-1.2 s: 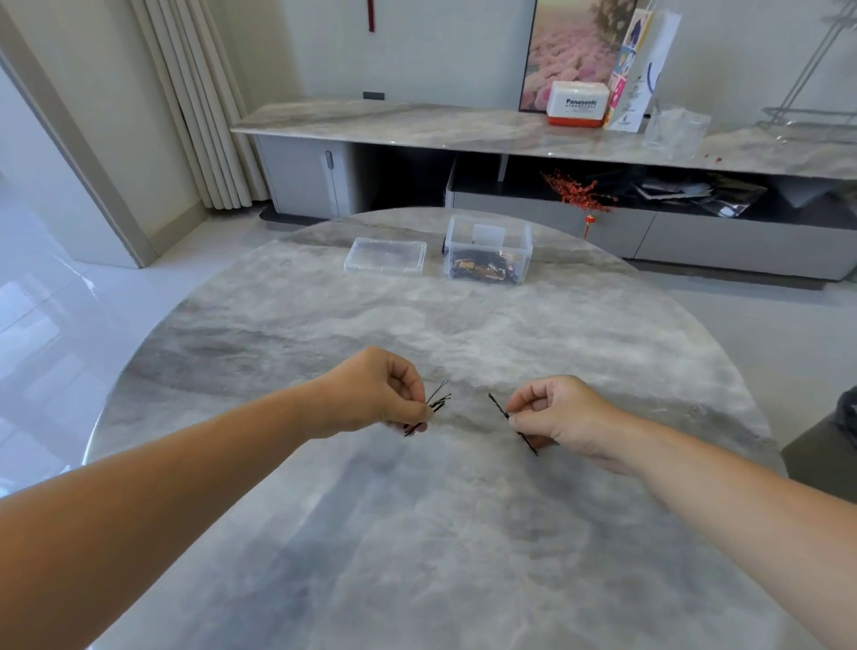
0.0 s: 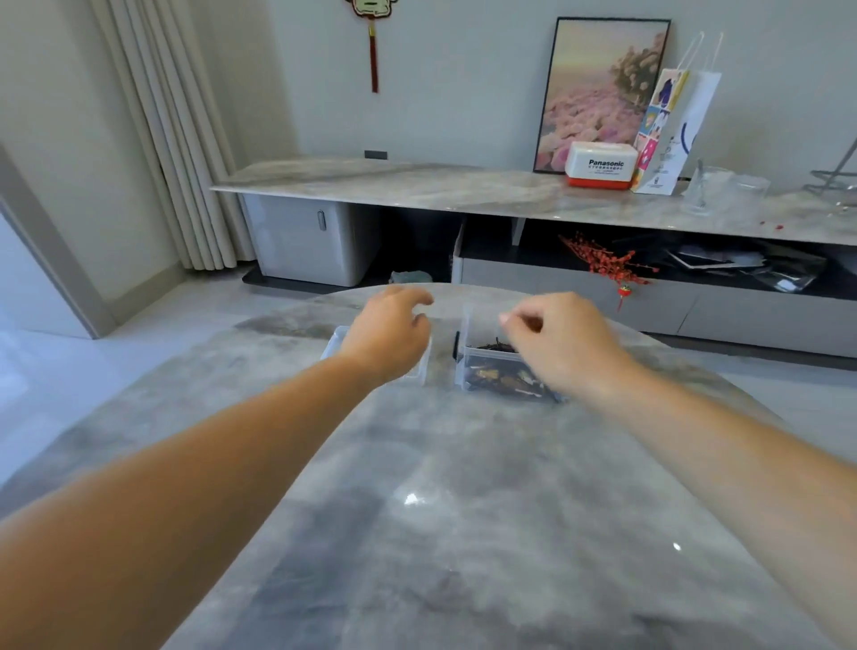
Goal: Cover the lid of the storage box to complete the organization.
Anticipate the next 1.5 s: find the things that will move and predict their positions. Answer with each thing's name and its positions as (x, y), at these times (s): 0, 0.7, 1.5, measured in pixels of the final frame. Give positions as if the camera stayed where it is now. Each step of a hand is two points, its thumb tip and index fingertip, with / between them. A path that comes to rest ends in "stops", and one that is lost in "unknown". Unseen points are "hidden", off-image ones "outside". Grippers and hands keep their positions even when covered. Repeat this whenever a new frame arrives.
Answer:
clear plastic box lid: (376, 357) (366, 352) (524, 329)
left hand: (419, 315)/(428, 297) (304, 358)/(312, 339) (472, 336)/(470, 323)
right hand: (506, 313)/(524, 350) (405, 343)/(406, 372) (584, 327)/(587, 356)

